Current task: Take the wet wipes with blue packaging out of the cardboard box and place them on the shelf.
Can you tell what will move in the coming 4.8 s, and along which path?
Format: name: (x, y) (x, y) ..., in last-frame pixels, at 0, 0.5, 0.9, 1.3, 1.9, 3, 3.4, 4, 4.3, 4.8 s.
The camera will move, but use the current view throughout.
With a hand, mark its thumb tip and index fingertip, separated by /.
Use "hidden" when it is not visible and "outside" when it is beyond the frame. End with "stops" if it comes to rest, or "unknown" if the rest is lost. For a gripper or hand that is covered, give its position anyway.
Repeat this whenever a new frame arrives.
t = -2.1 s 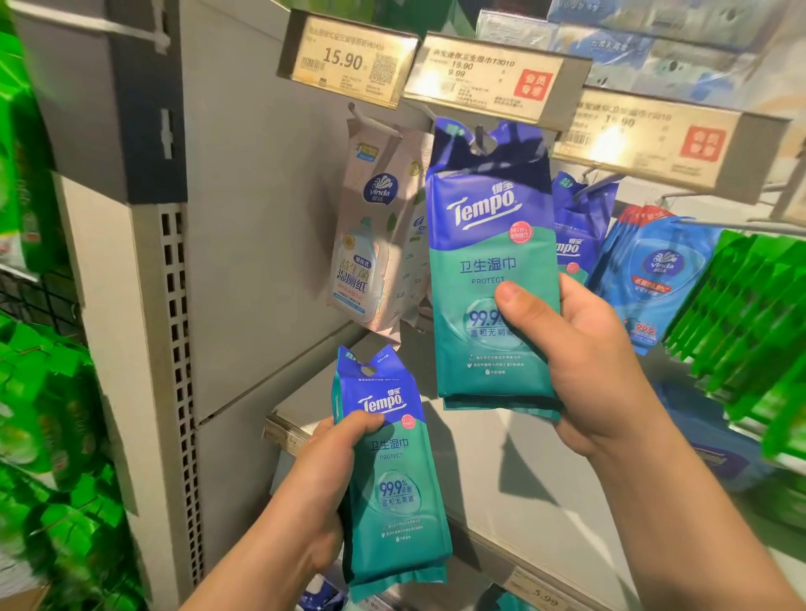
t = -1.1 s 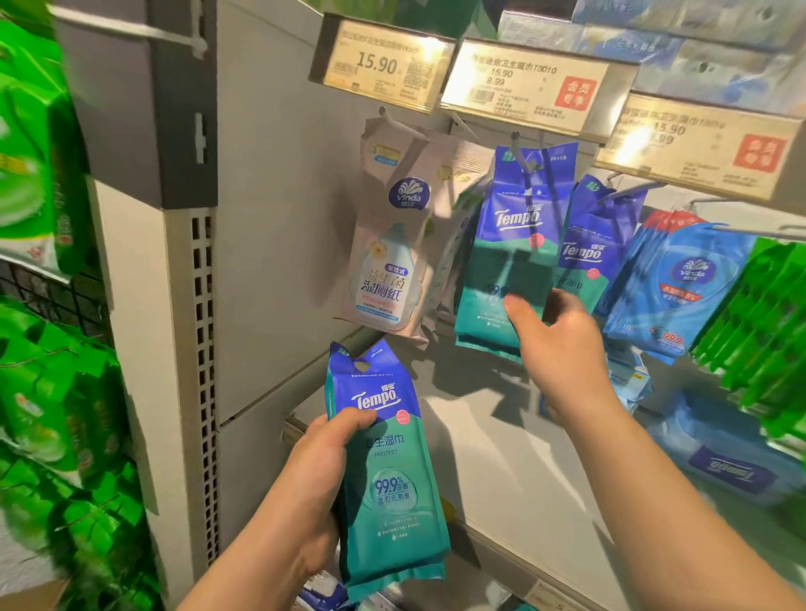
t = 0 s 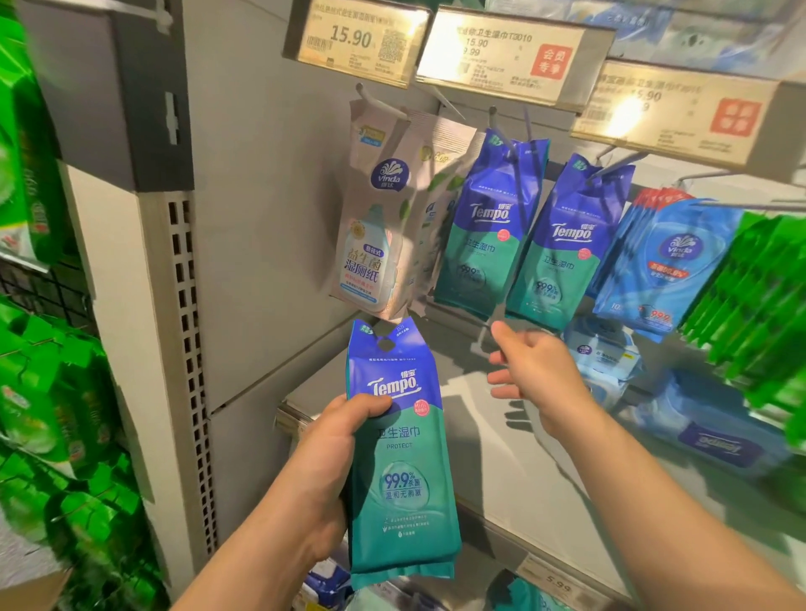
blue and teal Tempo wipes pack: (401, 454) (442, 436) (468, 402) (537, 357) (626, 305) (633, 290) (622, 271) (591, 291) (625, 280) (624, 271)
left hand: (395, 403)/(400, 412) (439, 388)/(441, 386) (471, 357)/(470, 349) (510, 410)/(513, 381) (563, 392)/(555, 338) (558, 378)/(566, 329) (568, 339)/(581, 301) (550, 356)/(561, 324) (554, 362)/(564, 320) (568, 336)/(581, 300)
right hand: (495, 322)/(493, 343) (499, 401)/(488, 419) (485, 443)/(471, 436) (547, 417)/(533, 398) (607, 388)/(601, 350) (614, 375)/(634, 328) (622, 332)/(610, 317) (597, 352)/(577, 335) (611, 364)/(613, 334) (626, 332)/(610, 313)

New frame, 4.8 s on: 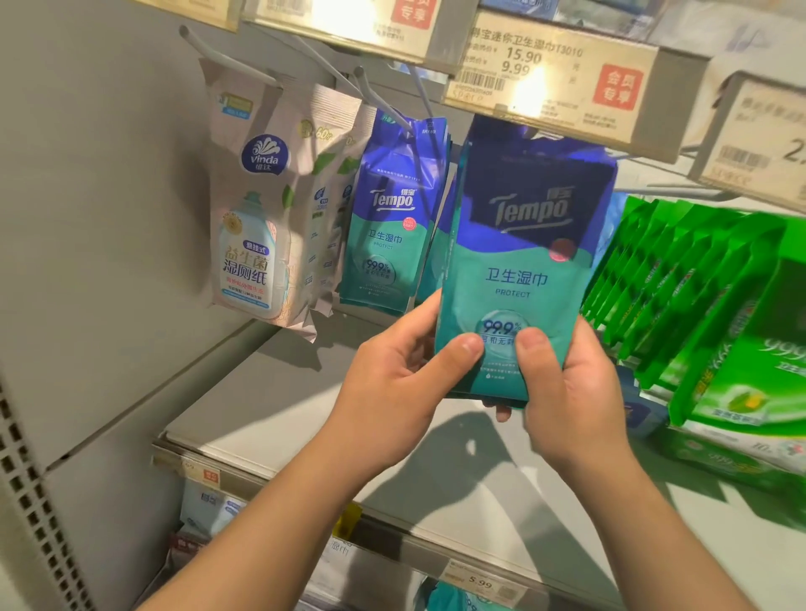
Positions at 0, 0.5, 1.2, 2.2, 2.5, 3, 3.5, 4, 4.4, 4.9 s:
blue and teal Tempo wipes pack: (523, 262) (491, 269) (477, 243) (470, 239) stops
left hand: (469, 337)/(482, 294) (446, 350)/(461, 333) (446, 295)/(457, 314) (418, 393)/(387, 348) (440, 559)/(376, 454) outside unknown
right hand: (525, 329)/(511, 308) (486, 359)/(482, 347) (472, 313)/(467, 334) (479, 418)/(463, 428) (502, 529)/(490, 473) outside unknown

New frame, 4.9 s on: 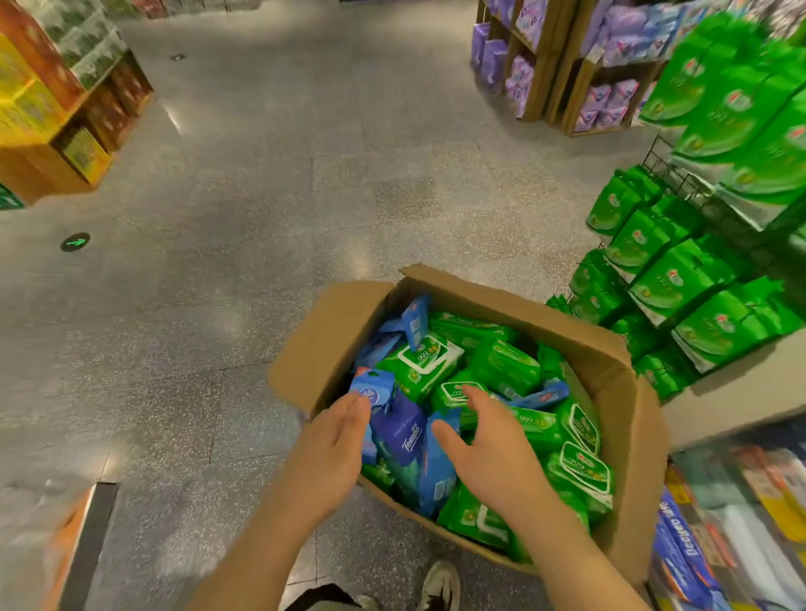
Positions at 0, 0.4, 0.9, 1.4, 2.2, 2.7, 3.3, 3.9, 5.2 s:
blue and teal Tempo wipes pack: (402, 443) (402, 443) (394, 429) (425, 384) (376, 385) (394, 422) (559, 434) outside hidden
left hand: (364, 398)/(384, 402) (358, 403)/(372, 410) (322, 406)/(336, 412) (356, 375)/(365, 378) (379, 369)/(390, 369) (392, 388)/(411, 399) (572, 409)/(606, 430) outside unknown
right hand: (432, 419)/(464, 379) (398, 425)/(430, 380) (370, 446)/(418, 387) (407, 377)/(446, 354) (481, 393)/(487, 396) (459, 428)/(457, 438) (601, 466)/(586, 475) outside unknown

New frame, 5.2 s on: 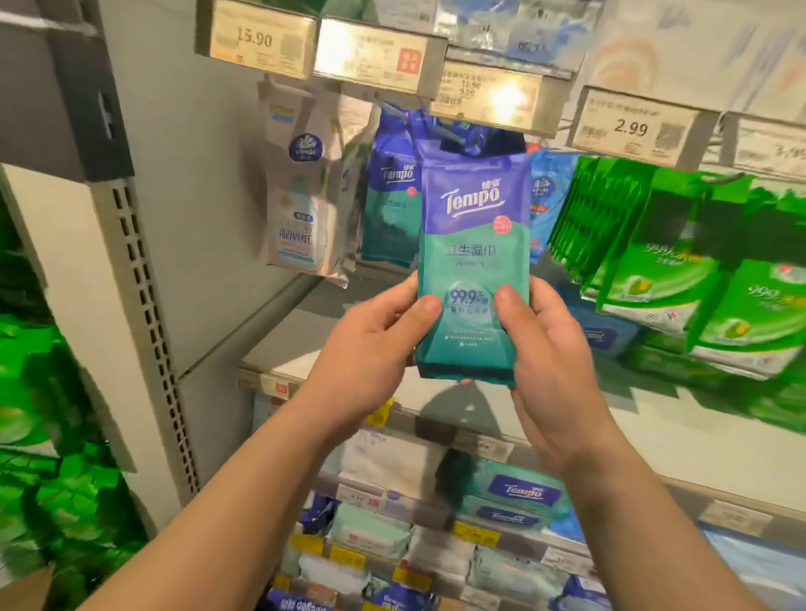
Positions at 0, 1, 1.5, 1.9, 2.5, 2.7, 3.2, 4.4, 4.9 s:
blue and teal Tempo wipes pack: (472, 252) (461, 241) (457, 216) (454, 215) (464, 205) (464, 205) hidden hidden hidden
left hand: (433, 301)/(449, 277) (437, 292)/(440, 267) (440, 258)/(452, 248) (443, 271)/(450, 255) (373, 357)/(324, 329) (315, 426)/(250, 397) outside outside outside
right hand: (493, 290)/(485, 277) (468, 291)/(469, 277) (463, 265)/(458, 265) (458, 278)/(459, 283) (405, 352)/(399, 339) (351, 416)/(340, 396) outside outside outside

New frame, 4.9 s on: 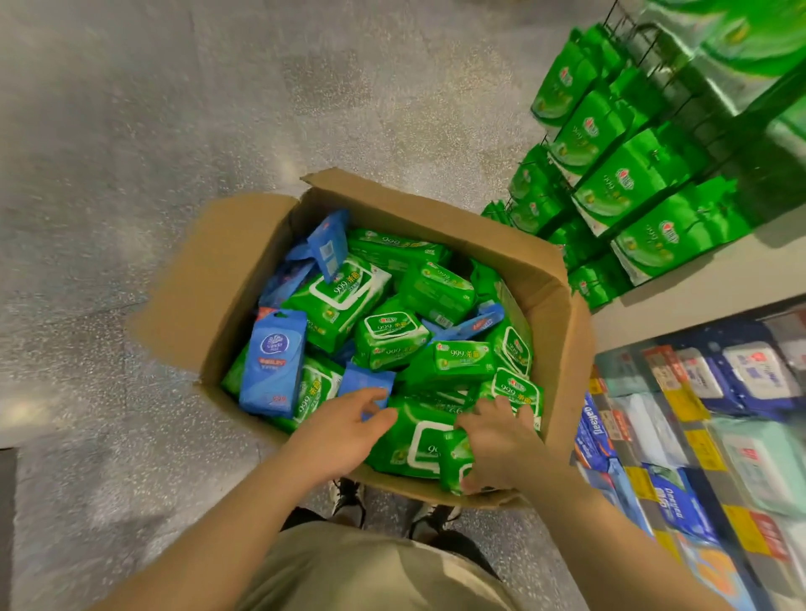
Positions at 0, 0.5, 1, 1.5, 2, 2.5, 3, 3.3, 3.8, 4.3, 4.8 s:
green wipes pack with lid: (466, 460) (406, 410) (329, 390) (281, 402) (316, 378) (384, 371) (342, 366) (340, 413) (372, 399) (361, 376) hidden
green wipes pack with lid: (390, 338) (390, 338) (390, 338) (380, 338) (360, 325) (360, 339) (301, 361) (316, 374) (370, 372) (361, 360) hidden
green wipes pack with lid: (437, 292) (437, 292) (437, 292) (437, 292) (437, 292) (437, 292) (427, 292) (391, 287) (355, 298) (358, 285) (338, 323)
green wipes pack with lid: (513, 396) (513, 396) (513, 396) (513, 396) (513, 396) (513, 396) (513, 396) (513, 396) (508, 397) (504, 398) (489, 395)
left hand: (395, 407)/(389, 387) (384, 375)/(380, 366) (325, 383)/(337, 370) (261, 370)/(287, 369) (299, 344)/(316, 337) (319, 304)/(363, 315) (248, 334)/(322, 328) (270, 335)/(329, 339) (329, 303)/(385, 320) (328, 282)/(361, 291) (317, 327)/(347, 328)
right hand: (461, 485)/(456, 424) (388, 411)/(413, 384) (335, 324)/(351, 345) (384, 372)/(381, 302) (312, 351)/(368, 311) (361, 290)/(375, 285) (428, 314)/(446, 273) (398, 320)/(408, 262) (431, 341)/(356, 294) (503, 385)/(516, 347) (480, 417)/(507, 370)

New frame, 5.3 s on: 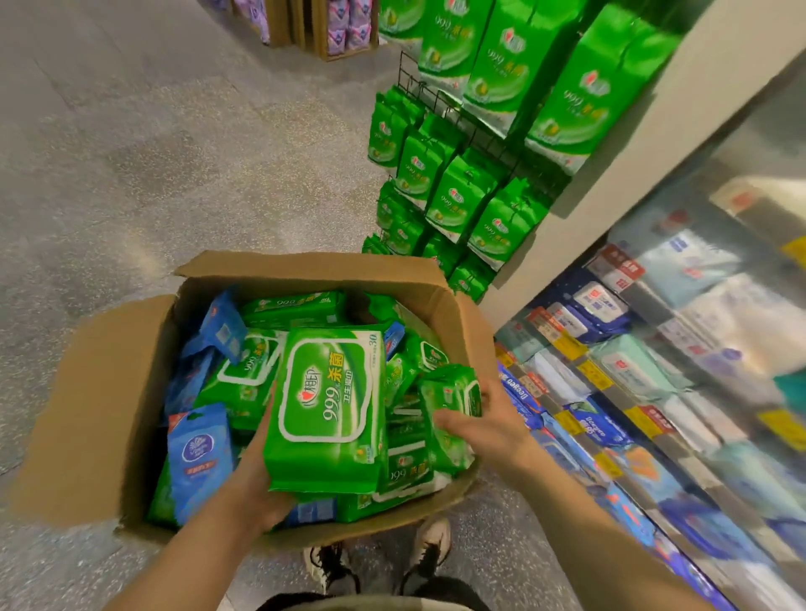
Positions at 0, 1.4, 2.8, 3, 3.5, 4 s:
green wipes pack with lid: (327, 407) outside outside outside outside outside
green wipes pack with lid: (451, 416) outside outside outside outside outside
left hand: (320, 377)/(328, 415) outside outside outside outside outside
right hand: (431, 418)/(453, 391) outside outside outside outside outside

